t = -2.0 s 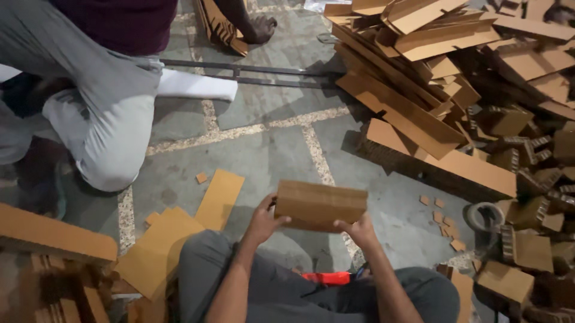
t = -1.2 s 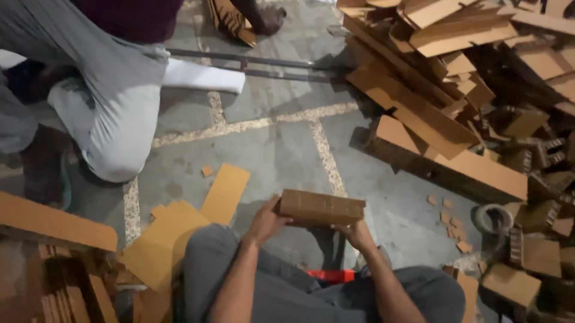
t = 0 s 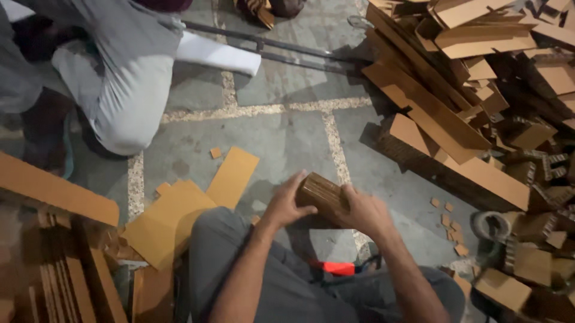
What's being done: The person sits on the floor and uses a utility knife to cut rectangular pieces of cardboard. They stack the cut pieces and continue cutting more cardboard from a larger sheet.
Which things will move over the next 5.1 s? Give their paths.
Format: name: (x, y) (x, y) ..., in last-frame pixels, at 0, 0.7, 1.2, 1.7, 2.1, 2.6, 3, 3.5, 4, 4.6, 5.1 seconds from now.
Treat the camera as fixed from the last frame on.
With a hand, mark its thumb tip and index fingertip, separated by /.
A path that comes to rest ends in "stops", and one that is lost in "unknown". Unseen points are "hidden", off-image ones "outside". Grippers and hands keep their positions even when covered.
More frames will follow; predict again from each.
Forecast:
stack of square cardboard sheets: (323, 197) (340, 198) (338, 193) (331, 205) (343, 206) (314, 202) (320, 207) (320, 197) (316, 190) (312, 194) (312, 194)
left hand: (314, 207)/(301, 170) (311, 200)/(309, 173) (308, 202)/(304, 182) (302, 207)/(298, 184) (324, 195)/(314, 164) (319, 183)/(319, 174) (320, 186)/(317, 174) (316, 185)/(318, 171) (321, 176)/(325, 157) (155, 85)/(151, 47) (332, 184)/(365, 182)
right hand: (336, 211)/(345, 191) (352, 222)/(361, 206) (351, 223)/(356, 213) (345, 226)/(351, 214) (350, 227)/(352, 217) (318, 222)/(313, 225) (323, 230)/(322, 242) (324, 221)/(312, 195) (321, 216)/(308, 185) (310, 216)/(299, 188) (311, 210)/(300, 190)

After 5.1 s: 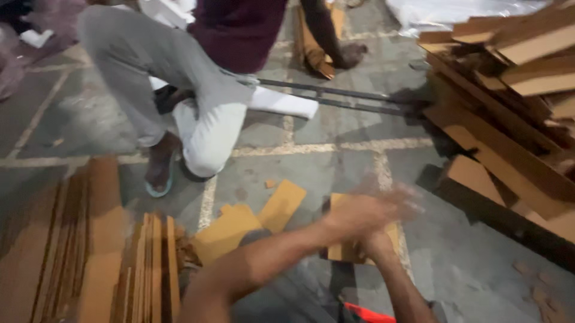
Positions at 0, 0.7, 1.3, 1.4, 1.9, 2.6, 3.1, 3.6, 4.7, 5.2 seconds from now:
narrow rectangular cardboard piece: (281, 205) (285, 202) (304, 186) (313, 185) (337, 215) (340, 219) (341, 218) (341, 219) (345, 221) (346, 215)
left hand: (373, 212)/(406, 213) (285, 196)/(283, 189) (293, 185)/(292, 184) (302, 189)/(302, 190) (328, 215)/(326, 213) (330, 216)/(330, 208) (329, 215)/(330, 207) (330, 216)/(329, 210) (338, 204)/(329, 191) (339, 216)/(330, 202)
right hand: (359, 243)/(350, 221) (364, 244)/(353, 222) (359, 249)/(352, 221) (358, 249)/(352, 221) (365, 247)/(357, 215) (355, 262)/(354, 218) (355, 261)/(353, 219) (354, 263)/(352, 219) (359, 247)/(355, 219) (353, 233)/(353, 209)

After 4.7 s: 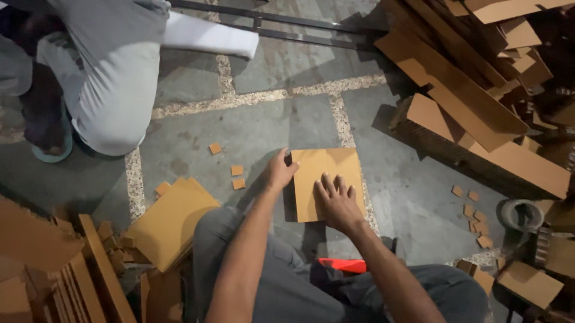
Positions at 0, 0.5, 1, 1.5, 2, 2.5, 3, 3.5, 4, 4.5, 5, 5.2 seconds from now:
narrow rectangular cardboard piece: (310, 185) (310, 177) (309, 174) stops
red utility knife: (343, 265) (343, 265) (343, 265) (343, 265) (343, 265) (343, 265) (335, 250) (340, 182) (330, 165) (341, 162) (337, 164) (334, 164)
left hand: (298, 163)/(286, 148) (300, 176)/(288, 160) (296, 170)/(289, 150) (295, 170)/(288, 151) (310, 191)/(310, 151) (304, 198)/(307, 153) (306, 201)/(308, 152) (308, 199)/(312, 155) (307, 175)/(299, 150) (306, 185)/(294, 164) (318, 194)/(316, 156) (317, 194)/(318, 154)
right hand: (326, 209)/(320, 181) (320, 197)/(317, 171) (323, 193)/(315, 167) (327, 194)/(315, 167) (323, 196)/(319, 165) (336, 230)/(335, 226) (351, 259)/(345, 250) (334, 194)/(339, 189) (327, 178)/(333, 174) (331, 178)/(338, 172) (328, 179)/(334, 175) (325, 181)/(331, 173)

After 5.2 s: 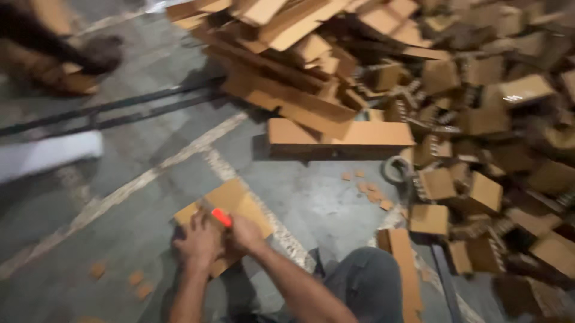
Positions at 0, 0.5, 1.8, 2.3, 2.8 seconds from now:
red utility knife: (221, 217) (226, 218) (203, 214) (205, 226) (218, 243)
left hand: (224, 250)/(207, 212) (222, 256)/(200, 211) (216, 236)/(208, 211) (215, 232)/(208, 210) (216, 231)/(209, 210)
right hand: (226, 233)/(229, 221) (237, 228)/(237, 207) (230, 225)/(217, 204) (237, 236)/(222, 216) (251, 255)/(236, 234)

